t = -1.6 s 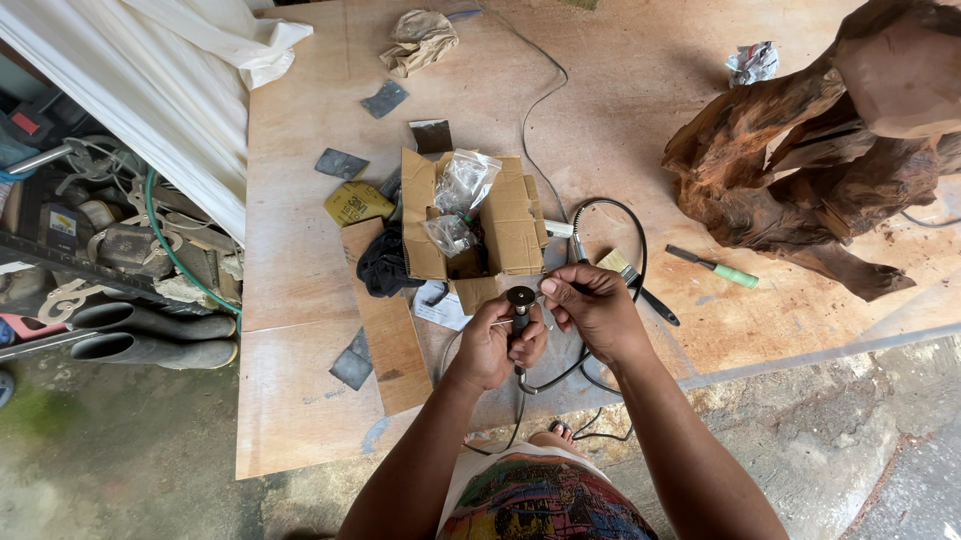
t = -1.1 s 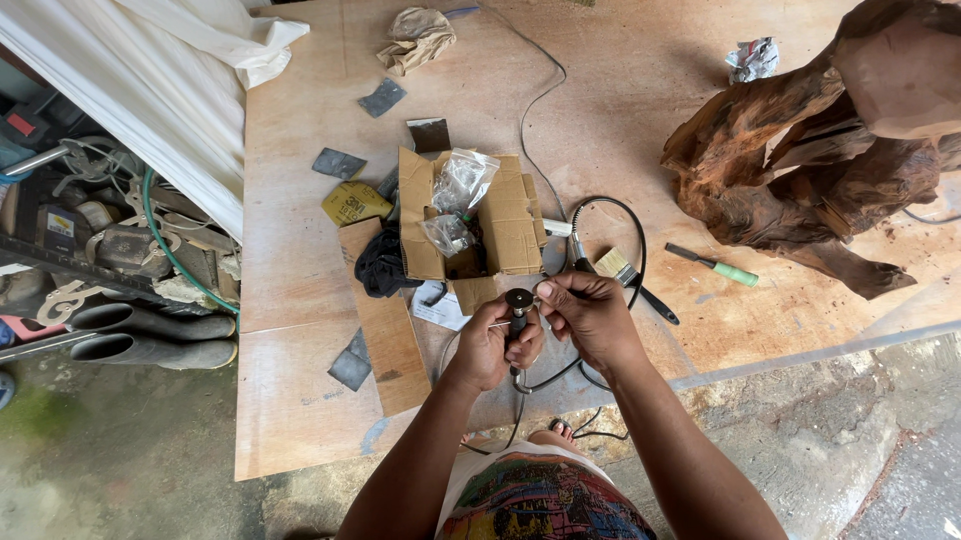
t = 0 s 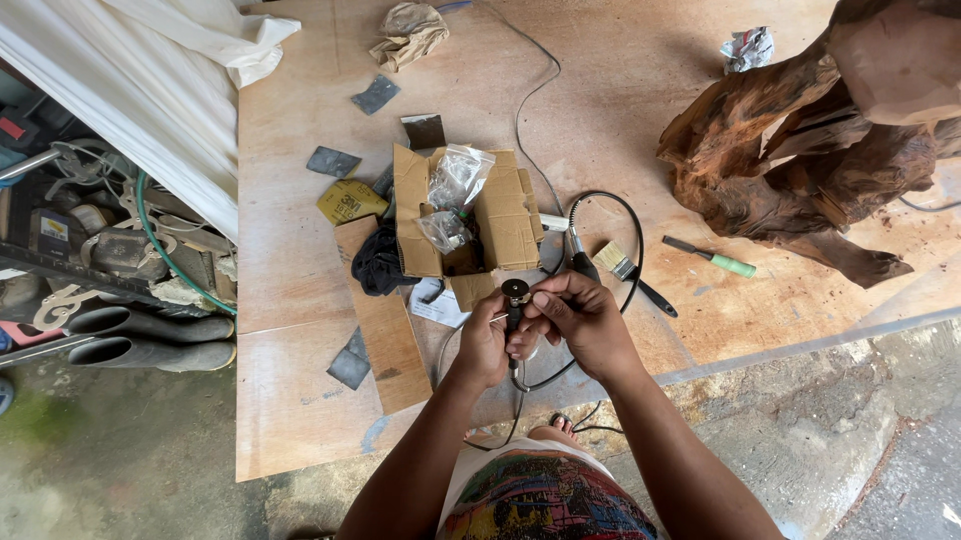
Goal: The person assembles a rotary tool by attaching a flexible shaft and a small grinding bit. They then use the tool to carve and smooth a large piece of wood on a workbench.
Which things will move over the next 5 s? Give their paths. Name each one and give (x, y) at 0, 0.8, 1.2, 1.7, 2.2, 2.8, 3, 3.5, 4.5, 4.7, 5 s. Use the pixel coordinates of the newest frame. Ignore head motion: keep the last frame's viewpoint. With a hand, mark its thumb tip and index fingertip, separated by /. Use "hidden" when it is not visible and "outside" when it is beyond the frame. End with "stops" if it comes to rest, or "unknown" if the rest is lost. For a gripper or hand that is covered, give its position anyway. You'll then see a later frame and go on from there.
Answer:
black flexible-shaft handpiece with grinding disc: (514, 312) (505, 308) (516, 310) (513, 310) (512, 305) (516, 305) (518, 306) (487, 300) (501, 296) stops
small silver wrench: (530, 299) hidden hidden hidden hidden hidden hidden (519, 295) (517, 279) (515, 281) hidden
thin metal locking pin: (499, 316) (500, 315) (501, 314) hidden hidden hidden hidden (473, 299) hidden hidden hidden
left hand: (502, 295)/(532, 315) (493, 288)/(517, 318) (500, 284)/(526, 320) (500, 282)/(522, 317) (500, 284)/(515, 312) (505, 277)/(523, 312) (511, 285)/(525, 314) (471, 274)/(496, 303) (485, 278)/(512, 301) (486, 277)/(515, 298) (485, 278)/(513, 306)
right hand: (538, 296)/(532, 295) (561, 287)/(551, 309) (529, 296)/(516, 280) (505, 296)/(503, 291) (488, 311)/(502, 302) (498, 293)/(504, 299) (511, 290)/(520, 297) (535, 307)/(529, 277) (523, 273)/(522, 271) (521, 277)/(520, 275) (520, 282)/(513, 276)

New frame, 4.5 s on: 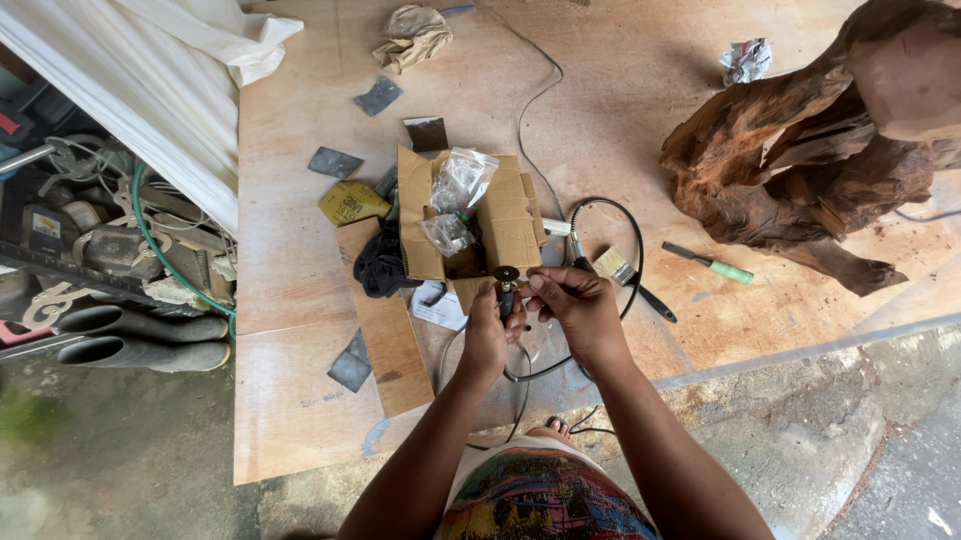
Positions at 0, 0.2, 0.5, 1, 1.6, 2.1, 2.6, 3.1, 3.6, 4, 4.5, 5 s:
black flexible-shaft handpiece with grinding disc: (506, 300) (506, 299) (505, 297) (515, 297) (516, 296) (525, 289) (523, 287) (478, 284) (488, 303) (494, 304) (498, 311) (518, 303)
thin metal locking pin: hidden hidden hidden hidden hidden hidden hidden (463, 285) (470, 297) (476, 298) (480, 305) (500, 296)
left hand: (491, 281)/(517, 305) (492, 280)/(520, 302) (491, 281)/(518, 309) (499, 285)/(521, 305) (508, 294)/(515, 309) (513, 281)/(522, 301) (504, 279)/(519, 302) (458, 260)/(490, 285) (476, 281)/(497, 316) (483, 279)/(502, 317) (487, 280)/(527, 292) (464, 269)/(540, 305)
right hand: (530, 277)/(529, 275) (528, 281)/(527, 279) (527, 286)/(520, 280) (534, 295)/(540, 314) (525, 305)/(531, 329) (529, 296)/(533, 313) (527, 305)/(537, 321) (530, 315)/(518, 307) (524, 274)/(515, 277) (524, 280)/(515, 278) (518, 298)/(506, 287) (541, 288)/(537, 283)

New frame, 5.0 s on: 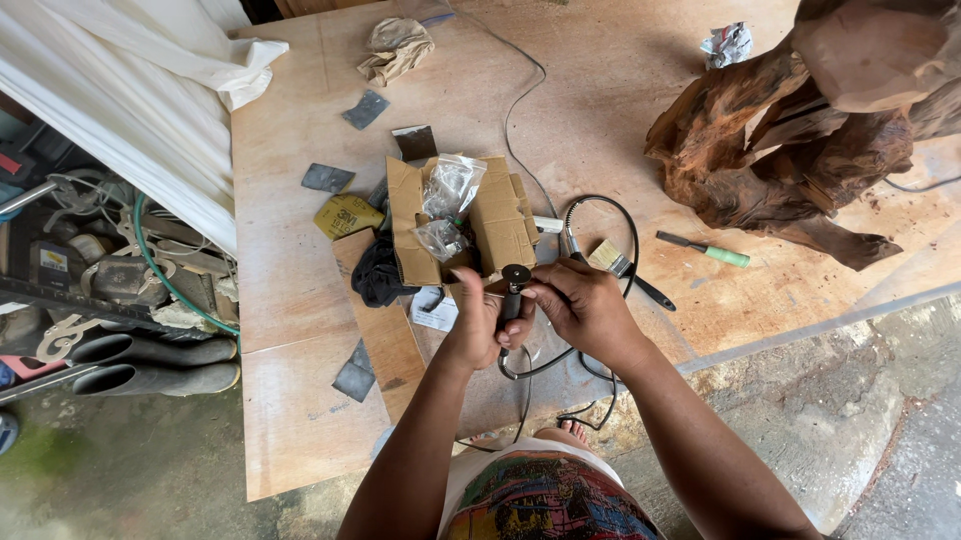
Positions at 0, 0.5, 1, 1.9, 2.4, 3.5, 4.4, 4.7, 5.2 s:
black flexible-shaft handpiece with grinding disc: (510, 301) (521, 294) (536, 287) (538, 291) (525, 293) (501, 300) (454, 322) (479, 305) (607, 302)
left hand: (455, 271)/(532, 302) (527, 292)/(516, 280) (543, 289)/(525, 271) (536, 290)/(525, 280) (529, 295)/(511, 281) (508, 297)/(494, 288) (431, 311)/(459, 297) (454, 293)/(482, 288) (466, 288)/(466, 299)
right hand: (528, 284)/(524, 280) (543, 287)/(550, 300) (551, 283)/(570, 304) (548, 287)/(568, 313) (532, 291)/(560, 320) (518, 301)/(529, 324) (494, 278)/(490, 277) (493, 339)/(489, 301) (609, 316)/(611, 292)

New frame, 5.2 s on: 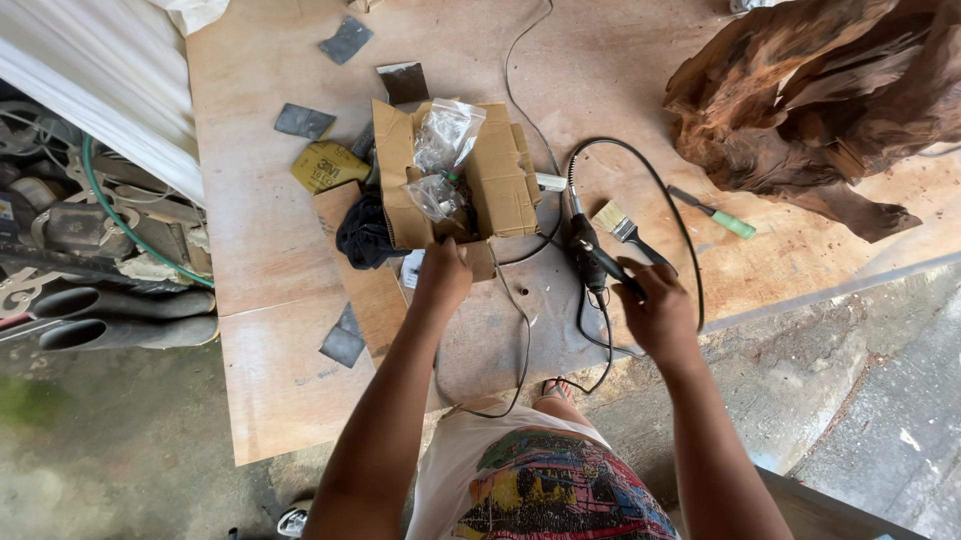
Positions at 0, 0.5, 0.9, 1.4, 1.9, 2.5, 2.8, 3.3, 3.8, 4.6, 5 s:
black flexible-shaft handpiece with grinding disc: (613, 268) (614, 281) (587, 270) (666, 265) (732, 288) (746, 301) (730, 297) (731, 301) (709, 305) (770, 286) (917, 311)
black rotary tool motor: (587, 252) (587, 252) (587, 252) (587, 252) (614, 256) (604, 258) (594, 262) (603, 270) (593, 271) (608, 264) (634, 251)
left hand: (460, 247)/(460, 259) (462, 221)/(463, 223) (470, 220)/(462, 206) (550, 270)/(547, 266) (591, 277)/(555, 271) (567, 288)/(535, 272) (557, 277)/(542, 285) (568, 298)/(543, 282) (546, 282)/(545, 282) (558, 281)/(553, 282) (585, 280)/(572, 283)
right hand: (614, 283)/(618, 258) (619, 293)/(619, 274) (597, 282)/(596, 264) (678, 274)/(677, 258) (739, 303)/(736, 288) (750, 309)/(753, 298) (732, 314)/(750, 304) (730, 320)/(745, 313) (708, 324)/(720, 313) (767, 309)/(789, 293) (906, 323)/(922, 317)

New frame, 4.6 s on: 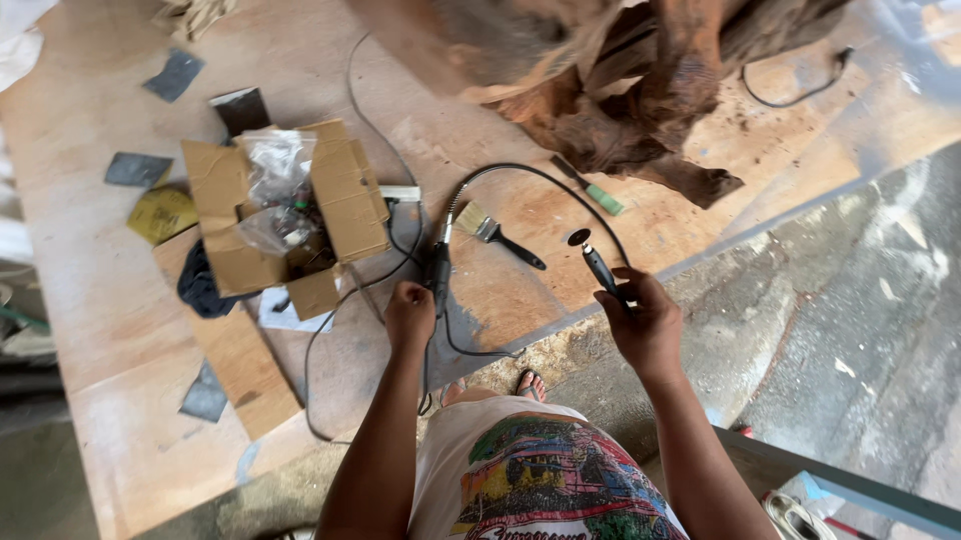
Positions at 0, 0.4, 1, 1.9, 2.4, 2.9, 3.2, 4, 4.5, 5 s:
black flexible-shaft handpiece with grinding disc: (599, 270) (723, 276) (695, 334) (599, 315) (600, 284) (583, 282) (580, 278) (623, 287) (680, 306) (687, 318)
black rotary tool motor: (438, 274) (442, 262) (484, 210) (509, 207) (513, 211) (515, 213) (514, 214) (515, 211) stops
left hand: (425, 291)/(424, 291) (444, 287)/(433, 292) (450, 215)/(473, 197) (488, 195)/(496, 185) (484, 199)/(484, 204) (486, 201)/(481, 207) (486, 202)/(484, 206) (485, 198)/(484, 202) (580, 201)/(571, 215) (602, 200)/(583, 208)
right hand: (601, 293)/(615, 275) (716, 289)/(727, 281) (697, 369)/(693, 375) (593, 337)/(586, 346) (597, 305)/(588, 308) (582, 306)/(577, 308) (576, 299)/(573, 302) (614, 299)/(610, 299) (670, 318)/(666, 309) (684, 326)/(678, 320)

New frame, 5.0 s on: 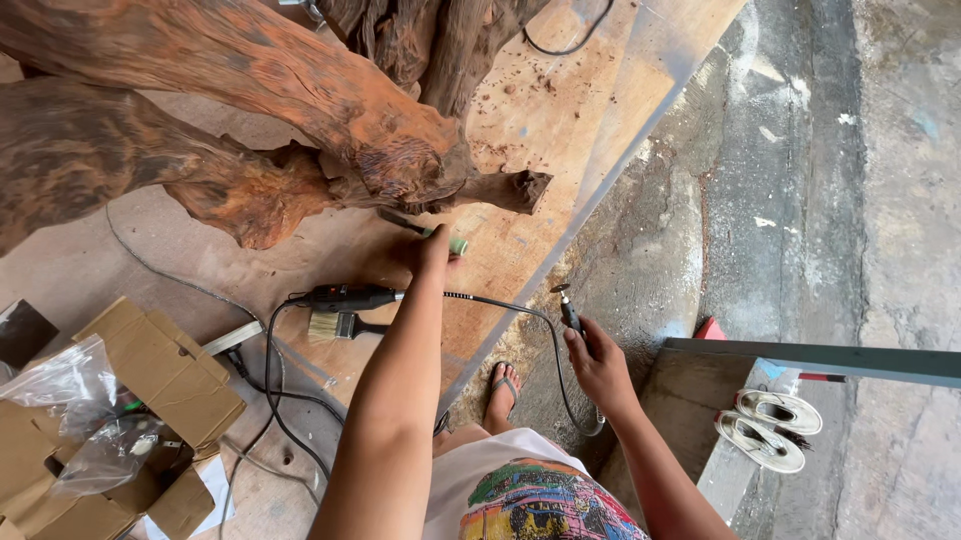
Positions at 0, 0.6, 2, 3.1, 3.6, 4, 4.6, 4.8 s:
black flexible-shaft handpiece with grinding disc: (571, 318) (513, 329) (484, 352) stops
green-handled chisel: (425, 233) (448, 331) (446, 339) (449, 333) (446, 334) stops
left hand: (447, 230)/(439, 241) (444, 342)/(450, 348) (438, 351)/(443, 354) (442, 350)/(443, 352) (440, 350)/(441, 352) (439, 354)/(435, 348) stops
right hand: (570, 330)/(565, 323) (512, 342)/(511, 326) (482, 366)/(481, 346) stops

